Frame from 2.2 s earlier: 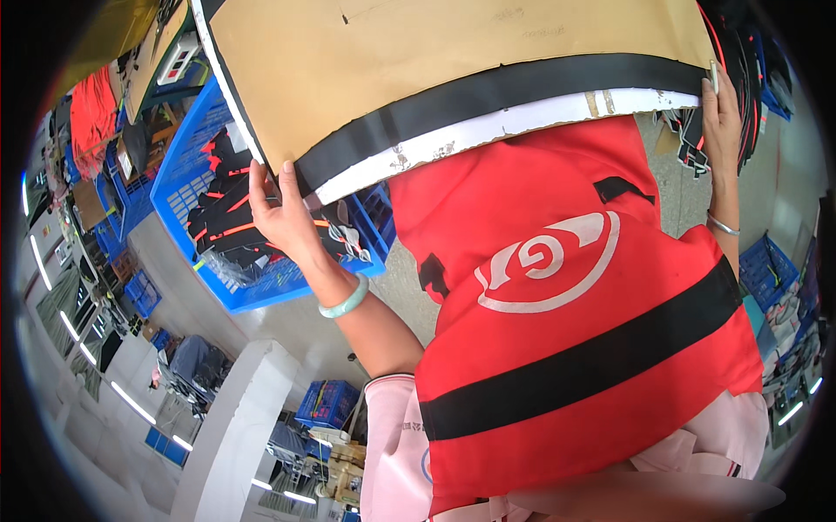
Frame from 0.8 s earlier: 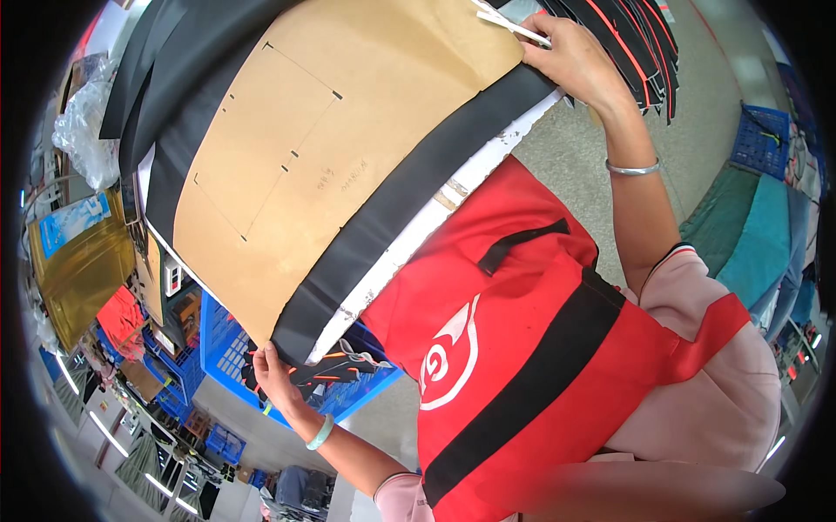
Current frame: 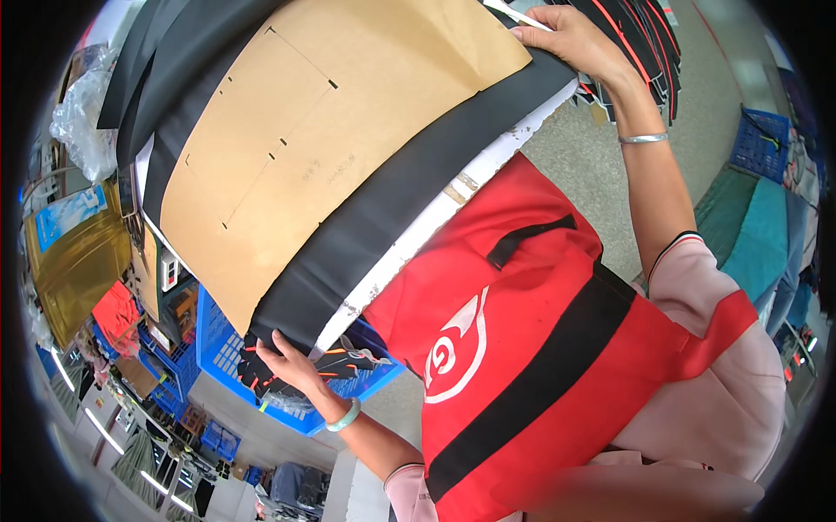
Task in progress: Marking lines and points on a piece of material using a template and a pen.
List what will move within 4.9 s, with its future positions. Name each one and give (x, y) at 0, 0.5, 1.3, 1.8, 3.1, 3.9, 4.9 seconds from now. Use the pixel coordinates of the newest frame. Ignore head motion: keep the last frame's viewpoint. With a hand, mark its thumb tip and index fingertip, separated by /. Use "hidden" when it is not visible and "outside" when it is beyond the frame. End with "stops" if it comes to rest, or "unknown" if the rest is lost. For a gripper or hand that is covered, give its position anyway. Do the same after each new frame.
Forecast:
tan cardboard template: (285, 115) (285, 115) (285, 115) (285, 115) (285, 115) (285, 115) (344, 192)
white marking pen: (520, 17) (517, 26) (537, 1) (563, 9) (427, 216) (411, 202) (472, 155)
black material sheet: (392, 189) (389, 199) (348, 244) (349, 239) (336, 263) (182, 165) (182, 165)
left hand: (271, 333)/(261, 332) (272, 337)/(255, 332) (278, 342)/(256, 336) (284, 335)/(268, 330) (287, 329)/(274, 324) (294, 293)/(268, 290) (358, 291)/(326, 283)
right hand: (515, 34)/(519, 40) (517, 34)/(528, 42) (542, 16)/(540, 7) (551, 20)/(556, 4) (430, 195)/(390, 214) (418, 184)/(368, 198) (477, 144)/(426, 135)

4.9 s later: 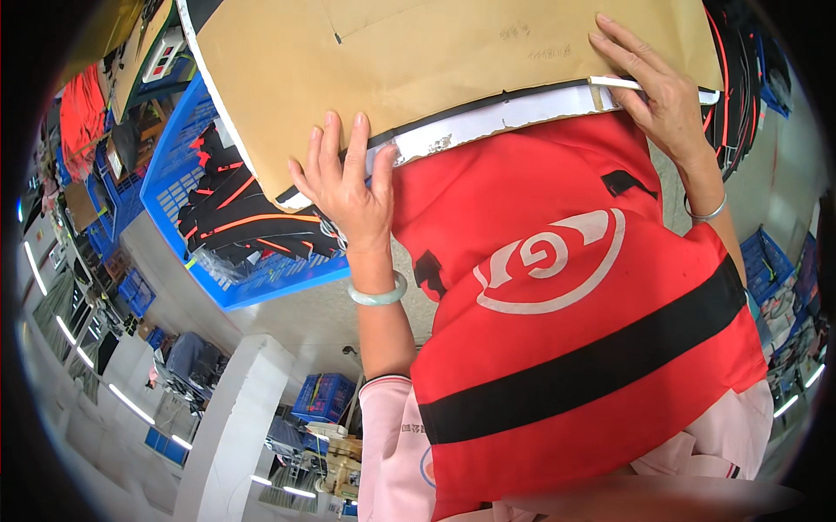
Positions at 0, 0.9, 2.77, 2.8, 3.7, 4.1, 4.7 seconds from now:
tan cardboard template: (451, 33) (462, 20) outside stops
white marking pen: (618, 84) (620, 93) (591, 17) (589, 16) (594, 6) (645, 1) outside
left hand: (396, 147)/(365, 118) (488, 108)/(496, 70) (520, 125)/(524, 88) (520, 124)/(523, 88) (473, 122)/(481, 86) (480, 124)/(487, 92) (487, 123)/(493, 89)
right hand: (622, 79)/(594, 36) (618, 82)/(595, 45) (548, 1)/(546, 7) (547, 1)/(545, 8) outside outside outside

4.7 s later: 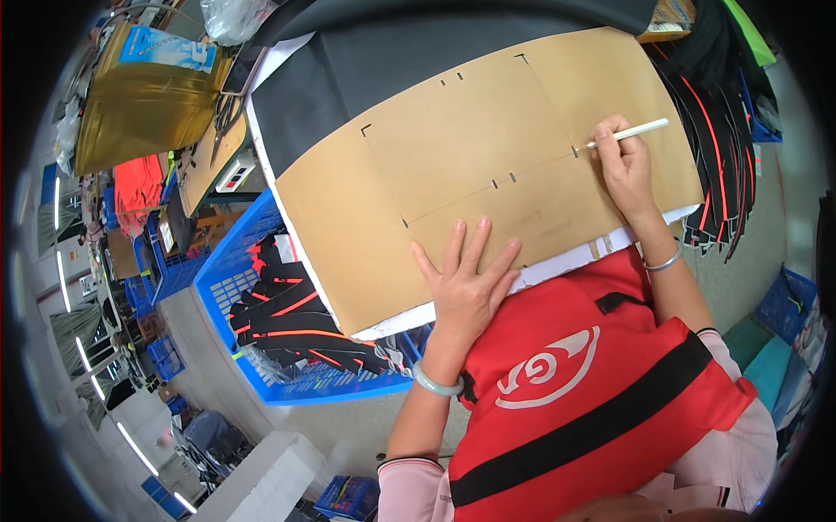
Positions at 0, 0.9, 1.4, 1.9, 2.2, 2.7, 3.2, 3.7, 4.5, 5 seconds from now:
white marking pen: (628, 132) (571, 89) (563, 43) (570, 44) (506, 60) (506, 52) (491, 69) (410, 95) (412, 91) (437, 182)
left hand: (513, 272)/(515, 246) (516, 272)/(521, 244) (518, 279)/(522, 249) (518, 281)/(521, 252) (523, 283)/(525, 252) (526, 281)/(529, 249) (527, 281)/(527, 248) (534, 279)/(534, 247) (536, 279)/(535, 248) (537, 272)/(533, 240)
right hand: (596, 128)/(595, 141) (530, 95)/(529, 105) (535, 42)/(536, 54) (537, 40)/(539, 55) (476, 62)/(483, 73) (473, 56)/(477, 69) (459, 75)/(470, 81) (382, 111)/(392, 115) (386, 110)/(395, 117) (416, 204)/(429, 206)

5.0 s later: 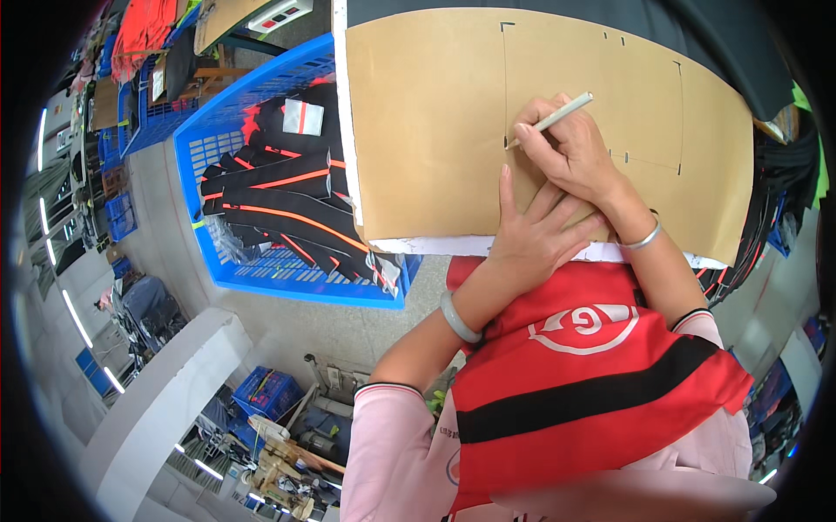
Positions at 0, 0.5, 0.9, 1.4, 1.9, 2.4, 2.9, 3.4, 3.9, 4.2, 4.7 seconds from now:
tan cardboard template: (609, 117) (609, 117) (609, 117) (609, 117) (618, 93) (622, 87) (559, 66) (554, 65) (481, 26) outside outside
white marking pen: (551, 119) (546, 115) (589, 92) (643, 275) (593, 241) (607, 223) (573, 225) (563, 231) (564, 228) (587, 165) hidden
black material sheet: (620, 13) (620, 13) (620, 13) (620, 13) (620, 13) (620, 13) (620, 13) (620, 13) (623, 148) (600, 131) (623, 27)
left hand: (584, 247)/(599, 218) (581, 241)/(597, 218) (579, 237)/(594, 207) (572, 231)/(581, 210) (601, 201)/(601, 190) (602, 176)/(602, 166) (557, 158)/(563, 148) (542, 152)/(548, 147) (468, 118)/(470, 96) (405, 86)/(413, 57) (249, 140)/(252, 104)
right hand: (520, 129)/(527, 136) (510, 125)/(522, 130) (562, 92)/(558, 115) (617, 272)/(603, 262) (608, 241)/(597, 219) (618, 234)/(619, 205) (586, 234)/(585, 214) (577, 231)/(578, 212) (577, 229)/(584, 224) (603, 170)/(600, 155) outside/(723, 7)

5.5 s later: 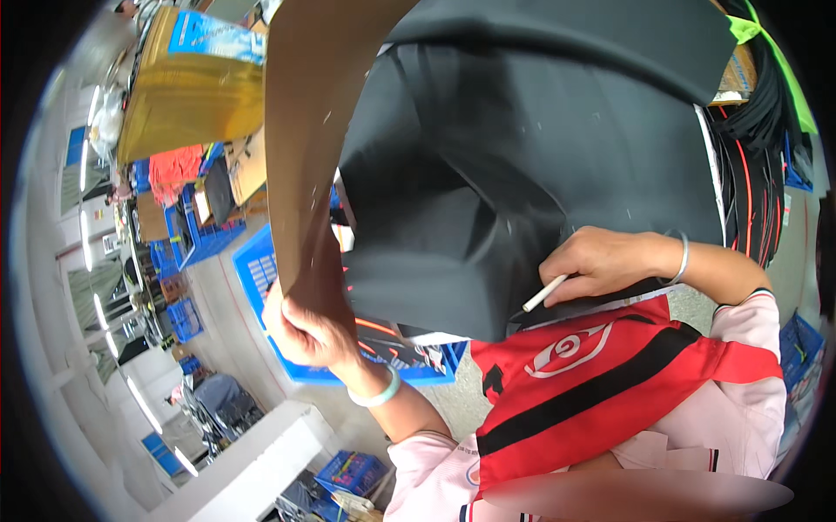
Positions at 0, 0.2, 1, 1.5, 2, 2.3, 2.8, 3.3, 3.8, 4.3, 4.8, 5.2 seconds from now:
tan cardboard template: (311, 130) (306, 186) (329, 232) (462, 183) (459, 201) (470, 198) (454, 196) (495, 150) (464, 197) (340, 132) (527, 217) (537, 189)
white marking pen: (545, 292) (543, 276) (511, 295) (482, 281) (518, 260) (530, 253) (529, 245) hidden hidden hidden (560, 7) (659, 104)
black material sheet: (522, 196) (520, 219) (523, 224) (522, 224) (512, 231) (521, 230) (517, 225) (521, 223) (533, 3) outside outside (664, 53)
left hand: (283, 305)/(282, 281) (277, 317)/(269, 297) (305, 318)/(298, 298) (369, 298)/(364, 293) (388, 299)/(382, 298) (389, 298)/(384, 296) (385, 299)/(382, 293) (346, 306)/(345, 293) (222, 304)/(224, 288) (262, 322)/(261, 308) (427, 326)/(417, 316) (539, 299)/(541, 284)
right hand: (554, 302)/(568, 289) (552, 283)/(559, 269) (534, 306)/(521, 287) (508, 290)/(484, 266) (541, 270)/(532, 250) (547, 244)/(548, 237) (548, 241)/(546, 227) (559, 160)/(555, 145) (562, 119)/(554, 124) unknown

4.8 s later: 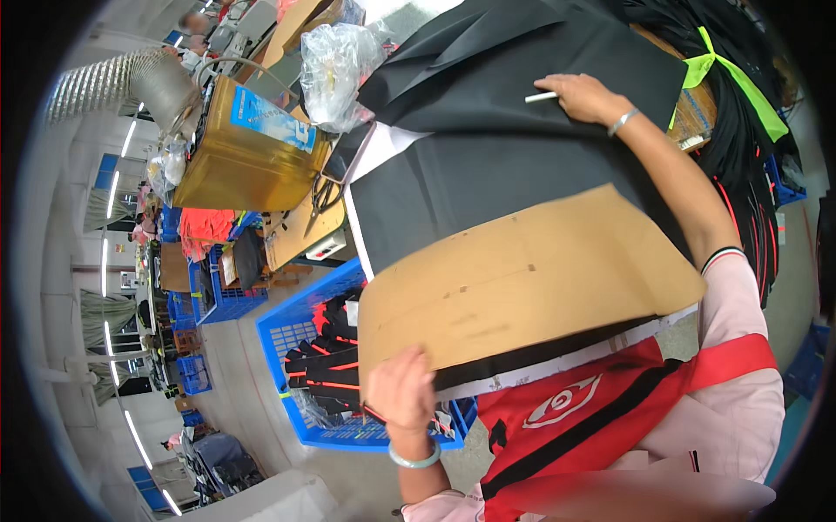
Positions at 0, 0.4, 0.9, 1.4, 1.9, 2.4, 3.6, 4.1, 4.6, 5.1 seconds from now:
tan cardboard template: (516, 281) (528, 261) (540, 274) (539, 270) (539, 270) (537, 265) stops
white marking pen: (542, 97) (629, 168) (632, 186) (634, 205) hidden hidden (635, 221) (650, 223) (700, 231) (636, 256)
black material sheet: (522, 72) (465, 123) stops
left hand: (431, 366)/(423, 357) (535, 355)/(535, 341) (551, 359)/(550, 330) (553, 349)/(552, 327) (550, 350)/(550, 332) (548, 352)/(546, 333) stops
right hand: (563, 95)/(541, 84) (633, 176)/(615, 162) (643, 219)/(629, 196) (631, 207)/(617, 189) (638, 211)/(622, 191) (637, 213)/(620, 192) (641, 222)/(626, 201) (664, 227)/(653, 200) (693, 223)/(673, 208) (611, 254)/(611, 259)

